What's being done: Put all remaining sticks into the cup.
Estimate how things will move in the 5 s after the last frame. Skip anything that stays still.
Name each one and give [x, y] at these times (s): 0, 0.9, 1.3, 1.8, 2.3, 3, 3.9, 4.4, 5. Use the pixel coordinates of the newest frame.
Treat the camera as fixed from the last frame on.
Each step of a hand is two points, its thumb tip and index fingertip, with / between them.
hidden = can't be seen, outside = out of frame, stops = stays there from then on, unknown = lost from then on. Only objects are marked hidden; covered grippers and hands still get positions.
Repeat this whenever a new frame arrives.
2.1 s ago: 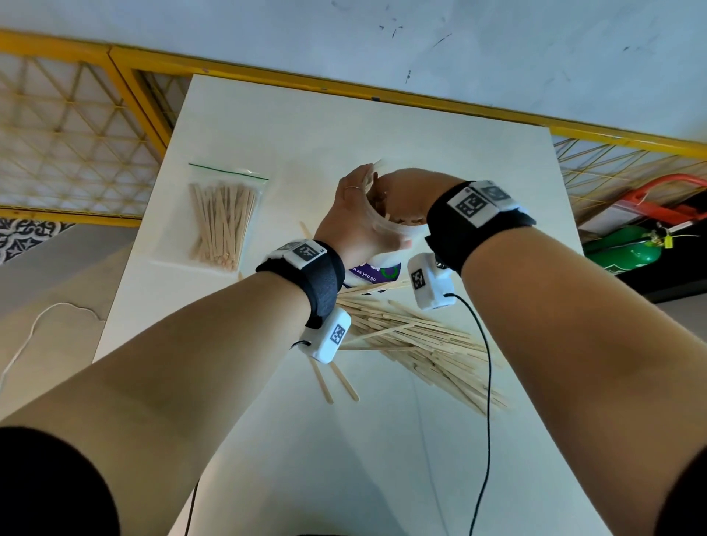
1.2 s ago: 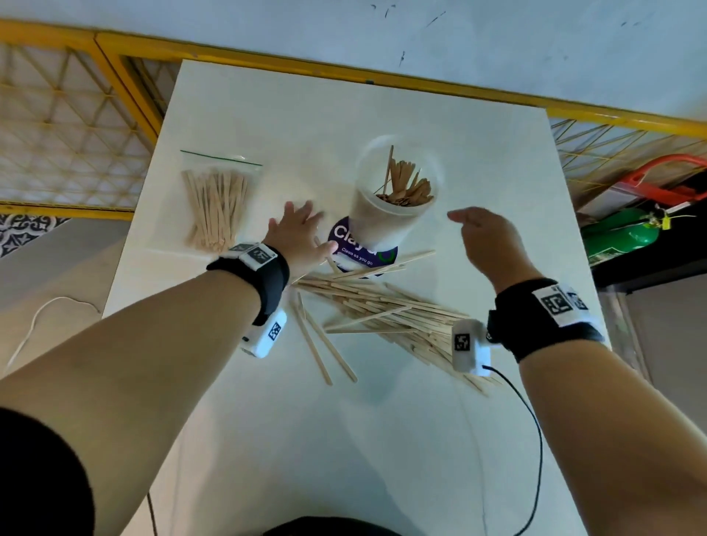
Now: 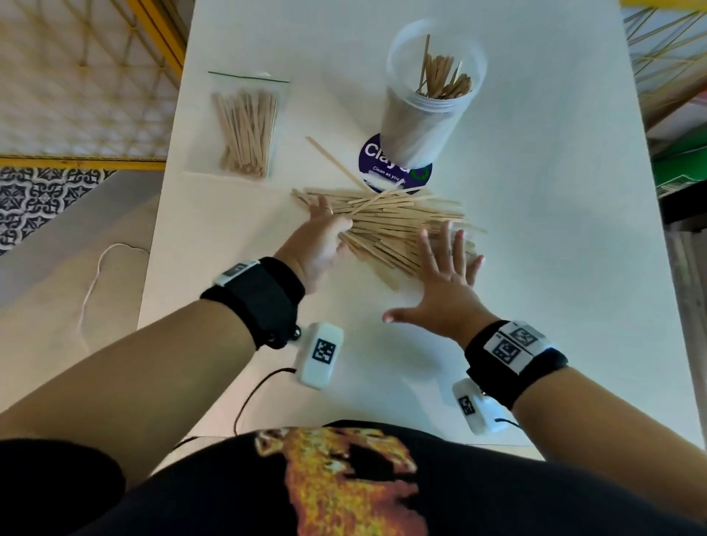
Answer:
bunch of wooden stir sticks: [387, 227] [402, 215] [455, 194] [391, 188] [397, 169] [432, 122] outside hidden hidden
bunch of wooden stir sticks: hidden hidden [462, 252] [462, 252] [462, 252] [462, 252] [462, 252] [462, 252] [504, 272]
left hand: [350, 218]/[331, 204] [354, 206]/[353, 191] [338, 202]/[332, 194] [356, 205]/[357, 205] [385, 210]/[380, 233] [364, 131]/[388, 158] [342, 156]/[364, 167] [363, 270]/[352, 177] [413, 276]/[407, 191]
right hand: [380, 317]/[423, 229] [444, 224]/[442, 207] [464, 217]/[474, 222] [357, 199]/[382, 216] [374, 180]/[374, 197] [396, 137]/[395, 141] outside [497, 124]/[503, 118] [542, 263]/[562, 232]

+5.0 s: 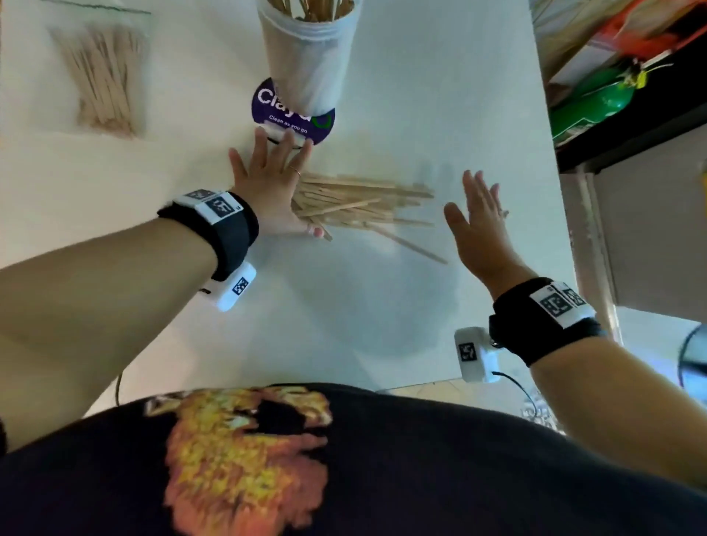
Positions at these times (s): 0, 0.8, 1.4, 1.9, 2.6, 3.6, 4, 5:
bunch of wooden stir sticks: [348, 202] [389, 227] [373, 196] [363, 188] [356, 222] [126, 105] hidden hidden
handful of short wooden sticks: [113, 80] [113, 80] [113, 80] [113, 80] [113, 80] [113, 80] [113, 80] [106, 54]
left hand: [324, 233]/[308, 141] [328, 260]/[316, 165] [353, 234]/[331, 143] [337, 197]/[343, 149] [327, 188]/[324, 166] outside/[192, 25] [222, 148]/[269, 150] [169, 90]/[133, 71]
right hand: [447, 206]/[465, 173] [402, 187]/[440, 142] [355, 269]/[358, 164] [359, 191]/[352, 170] [364, 189]/[364, 177] [289, 99]/[297, 111] [166, 15]/[179, 13] outside

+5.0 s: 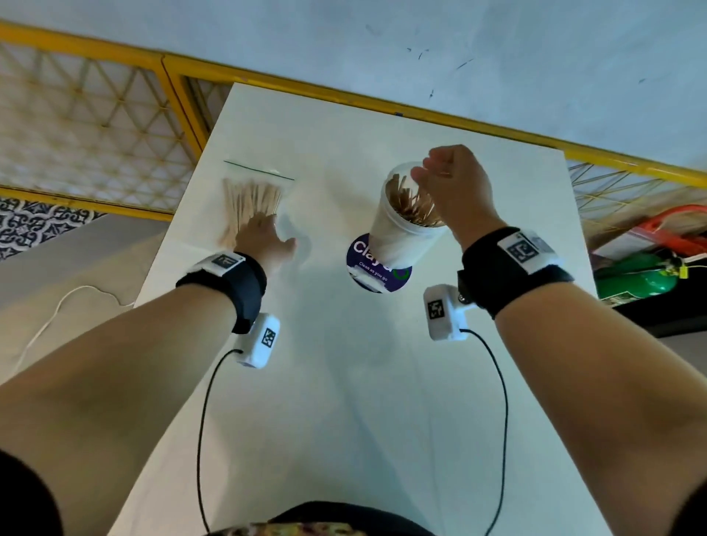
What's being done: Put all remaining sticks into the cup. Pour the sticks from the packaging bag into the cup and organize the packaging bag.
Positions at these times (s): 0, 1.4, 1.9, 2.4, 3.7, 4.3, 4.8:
clear zip bag with green seal: [250, 207] [329, 341] [359, 284] [319, 236] [334, 267] [339, 250] [337, 234]
handful of short wooden sticks: [257, 204] hidden hidden [287, 234] [334, 260] [384, 240] [365, 235]
handful of short wooden sticks: hidden hidden hidden hidden [296, 270] [307, 271] [309, 251]
left hand: [294, 236]/[271, 217] [373, 334]/[368, 320] [289, 230]/[285, 191] [221, 223]/[296, 225] [345, 292]/[343, 266] [316, 255]/[319, 246] [349, 268]/[351, 257]
right hand: [412, 169]/[427, 157] [375, 337]/[376, 356] [405, 257]/[409, 290] [418, 259]/[393, 282] [368, 291]/[359, 294] [418, 283]/[423, 300] [389, 272]/[381, 279]

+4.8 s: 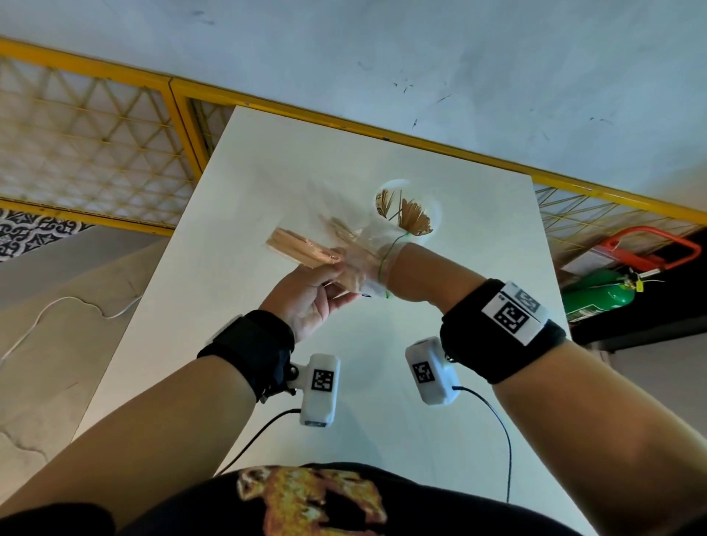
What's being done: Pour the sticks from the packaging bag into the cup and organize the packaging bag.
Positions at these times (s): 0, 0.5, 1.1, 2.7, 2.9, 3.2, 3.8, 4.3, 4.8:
clear zip bag with green seal: [335, 238] [253, 216] [268, 236] [333, 239] [340, 247] [329, 237] [317, 284] [329, 330] [334, 347]
handful of short wooden sticks: [359, 240] [455, 196] [400, 211] hidden hidden hidden hidden hidden hidden
handful of short wooden sticks: [309, 253] [235, 247] [245, 261] [311, 239] [334, 258] [386, 256] [405, 213] hidden hidden
left hand: [344, 269]/[346, 259] [261, 242]/[256, 227] [269, 259]/[268, 242] [341, 275]/[340, 238] [295, 230]/[312, 234] [265, 243]/[272, 237] [267, 302]/[263, 263] [283, 358]/[283, 316] [289, 371]/[291, 324]
right hand: [379, 272]/[372, 280] [479, 205]/[491, 213] [409, 199]/[414, 206] [355, 261]/[345, 242] [363, 265]/[353, 248] [418, 252]/[402, 238] [410, 190]/[414, 204] [373, 259]/[404, 283] [363, 321]/[376, 339]

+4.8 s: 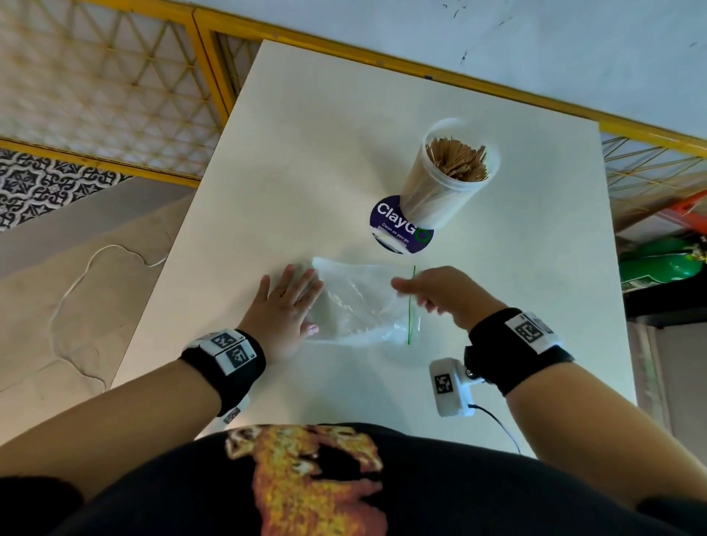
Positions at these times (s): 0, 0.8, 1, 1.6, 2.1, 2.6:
clear zip bag with green seal: [362, 303] [350, 306] [341, 317] [344, 314] [326, 303] [268, 203]
left hand: [317, 323]/[320, 277] [312, 340]/[314, 313] [352, 287]/[373, 249] [352, 285]/[363, 246] [329, 336]/[325, 281] [245, 242]/[255, 205]
right hand: [394, 277]/[407, 297] [389, 284]/[395, 267] [369, 298]/[379, 271] [372, 302]/[393, 277] [373, 295]/[403, 269] [280, 290]/[287, 262]

